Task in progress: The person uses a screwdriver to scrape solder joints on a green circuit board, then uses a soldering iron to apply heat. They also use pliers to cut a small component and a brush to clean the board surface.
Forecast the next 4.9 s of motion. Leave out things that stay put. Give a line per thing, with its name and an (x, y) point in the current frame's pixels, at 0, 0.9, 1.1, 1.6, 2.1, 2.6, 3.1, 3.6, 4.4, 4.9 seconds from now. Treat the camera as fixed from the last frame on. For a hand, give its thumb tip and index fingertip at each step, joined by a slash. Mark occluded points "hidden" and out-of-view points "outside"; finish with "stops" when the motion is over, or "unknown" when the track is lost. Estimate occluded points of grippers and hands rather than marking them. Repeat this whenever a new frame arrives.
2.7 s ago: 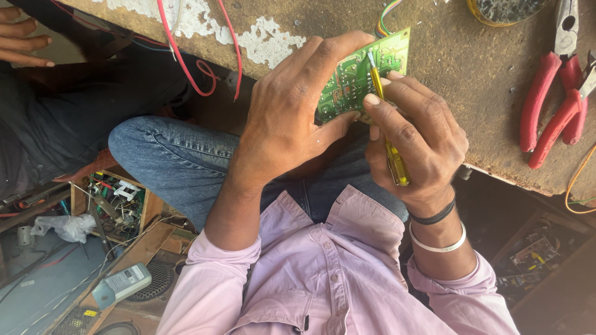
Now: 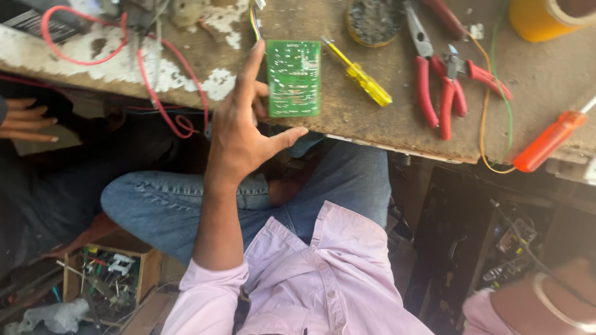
green and tan circuit board with blue component: (293, 78) (291, 68) (288, 68) (281, 74) (284, 73) (285, 76) (284, 75) (287, 75) (290, 78) (290, 79)
red and black soldering iron: hidden (420, 49) (416, 49) (362, 104) (360, 104) (363, 106) (350, 101) (349, 103) (330, 121) (333, 112)
left hand: (305, 132)/(254, 47) (293, 121)/(248, 47) (294, 122)/(245, 45) (308, 131)/(237, 33) (308, 116)/(244, 29) (304, 119)/(244, 30) (306, 113)/(243, 30) (309, 113)/(244, 33) (310, 121)/(252, 48) (314, 119)/(255, 57)

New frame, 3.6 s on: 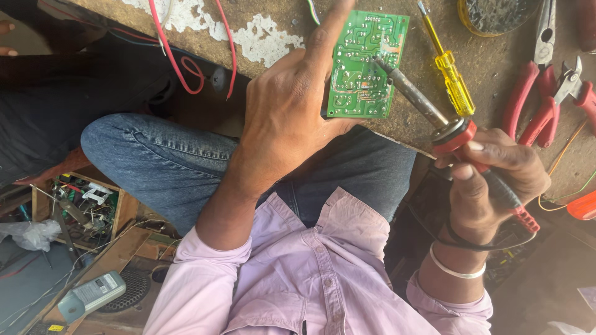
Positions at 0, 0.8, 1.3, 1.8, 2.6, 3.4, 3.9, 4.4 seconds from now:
green and tan circuit board with blue component: (367, 65) (366, 68) (367, 70) (372, 72) (366, 60) (408, 97) (405, 89) (375, 82)
red and black soldering iron: (455, 138) (443, 163) (471, 155) (478, 164) (544, 184) outside outside outside
left hand: (370, 114)/outside (367, 123)/(334, 16) (373, 122)/(335, 31) (376, 126)/(337, 32) (365, 117)/(316, 37) (381, 153)/(378, 133) (345, 103)/(339, 72) (336, 115)/(272, 64)
right hand: (461, 171)/(471, 152) (441, 187)/(461, 169) (485, 177)/(478, 169) (487, 189)/(461, 158) (574, 218)/(545, 188) outside unknown

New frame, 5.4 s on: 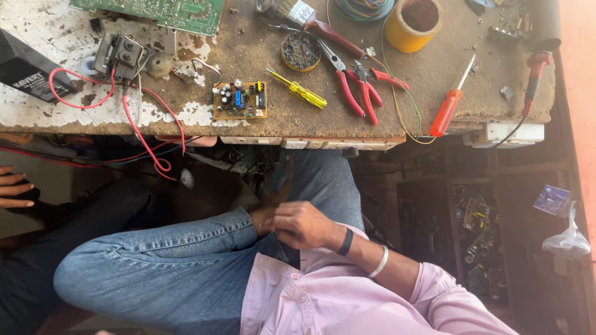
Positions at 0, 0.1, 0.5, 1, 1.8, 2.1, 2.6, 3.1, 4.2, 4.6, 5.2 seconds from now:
left hand: (155, 256)/(146, 257) (167, 262)/(159, 263) (229, 248)/(224, 249) (246, 236)/(242, 240) (245, 238)/(242, 245) (245, 232)/(244, 240) (239, 217)/(239, 228) (202, 142)/(202, 153) (266, 120)/(258, 121) (263, 117)/(257, 123) (297, 202)/(302, 204)
right hand: (278, 232)/(264, 224) (285, 222)/(271, 214) (357, 199)/(355, 191) (335, 204)/(335, 205) (349, 166)/(347, 172) (342, 174)/(338, 179) (337, 195)/(334, 194) (369, 180)/(365, 181) (345, 214)/(342, 213) (348, 203)/(343, 202) (331, 202)/(329, 184)

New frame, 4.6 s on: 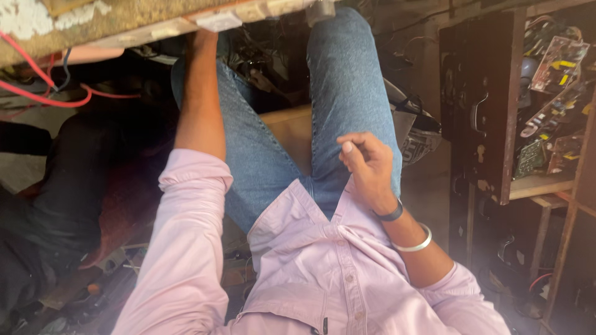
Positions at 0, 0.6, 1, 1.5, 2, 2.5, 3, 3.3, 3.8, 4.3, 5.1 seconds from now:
red and green circuit board: hidden (290, 138) (320, 175) (317, 162) (285, 173) (280, 170) (248, 170) (206, 71) outside outside outside
left hand: (230, 8)/(225, 19) (253, 149)/(267, 148) (267, 192)/(274, 194) (287, 183)/(267, 167) (259, 199)/(227, 176) (240, 202)/(212, 185) (210, 196)/(174, 182) (155, 117)/(88, 71) outside outside outside
right hand: (342, 138)/(336, 136) (312, 141)/(310, 113) (357, 181)/(360, 149) (353, 182)/(359, 151) (322, 188)/(326, 166) (310, 187)/(312, 164) (271, 171)/(273, 173) (252, 99)/(244, 109) outside outside outside

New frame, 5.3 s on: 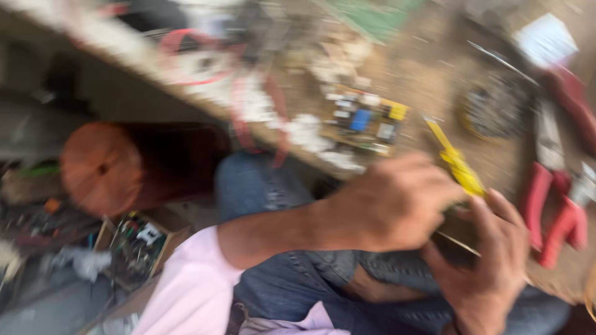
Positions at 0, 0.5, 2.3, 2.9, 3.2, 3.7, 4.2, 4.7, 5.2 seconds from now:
red and green circuit board: (431, 204) (423, 206) (434, 180) stops
small red-handled cutting pliers: (575, 205) (575, 205) (575, 205) (575, 205) (575, 205) (575, 205) (575, 205) (544, 180) (568, 308)
round beige component with wire leads: (258, 42) (258, 42) hidden hidden (416, 183) (413, 212) (413, 211) (377, 172) (389, 184)
left hand: (432, 216)/(460, 193) (422, 193)/(445, 162) unknown
right hand: (424, 235)/(477, 199) (400, 223)/(466, 184) (403, 189)/(467, 153) (506, 208)/(525, 178) (476, 191)/(490, 186) (455, 197)/(476, 197) (451, 198)/(478, 199) (497, 206)/(587, 185) (529, 290)/(571, 259)

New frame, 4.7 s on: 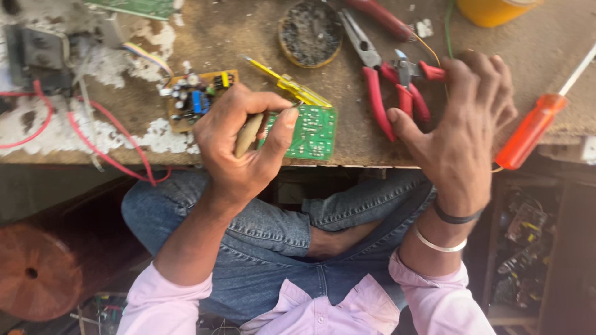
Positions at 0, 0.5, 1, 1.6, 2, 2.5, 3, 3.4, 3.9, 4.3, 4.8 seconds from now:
small red-handled cutting pliers: (412, 79) (436, 187) (341, 170) (342, 176) (342, 179) (341, 184) (342, 182) (345, 183) (358, 163) (478, 67) (544, 69)
round beige component with wire leads: (248, 135) (257, 142) (269, 176) (271, 177) (271, 182) (271, 186) (271, 184) (272, 185) (259, 162) (262, 151) (319, 157)
left hand: (293, 111)/(280, 107) (300, 132)/(293, 131) (317, 163)/(305, 153) (320, 164)/(309, 156) (321, 170)/(310, 161) (320, 175)/(312, 166) (322, 171)/(312, 165) (322, 174)/(312, 167) (306, 156)/(299, 149) (310, 146)/(305, 136) (361, 163)/(355, 151)
right hand: (394, 119)/(450, 69) (413, 184)/(436, 143) (335, 175)/(335, 112) (336, 182)/(324, 124) (333, 186)/(322, 131) (327, 191)/(319, 132) (329, 184)/(323, 151) (334, 178)/(337, 164) (364, 159)/(361, 126) (470, 91)/(514, 53) (366, 137)/(380, 134)

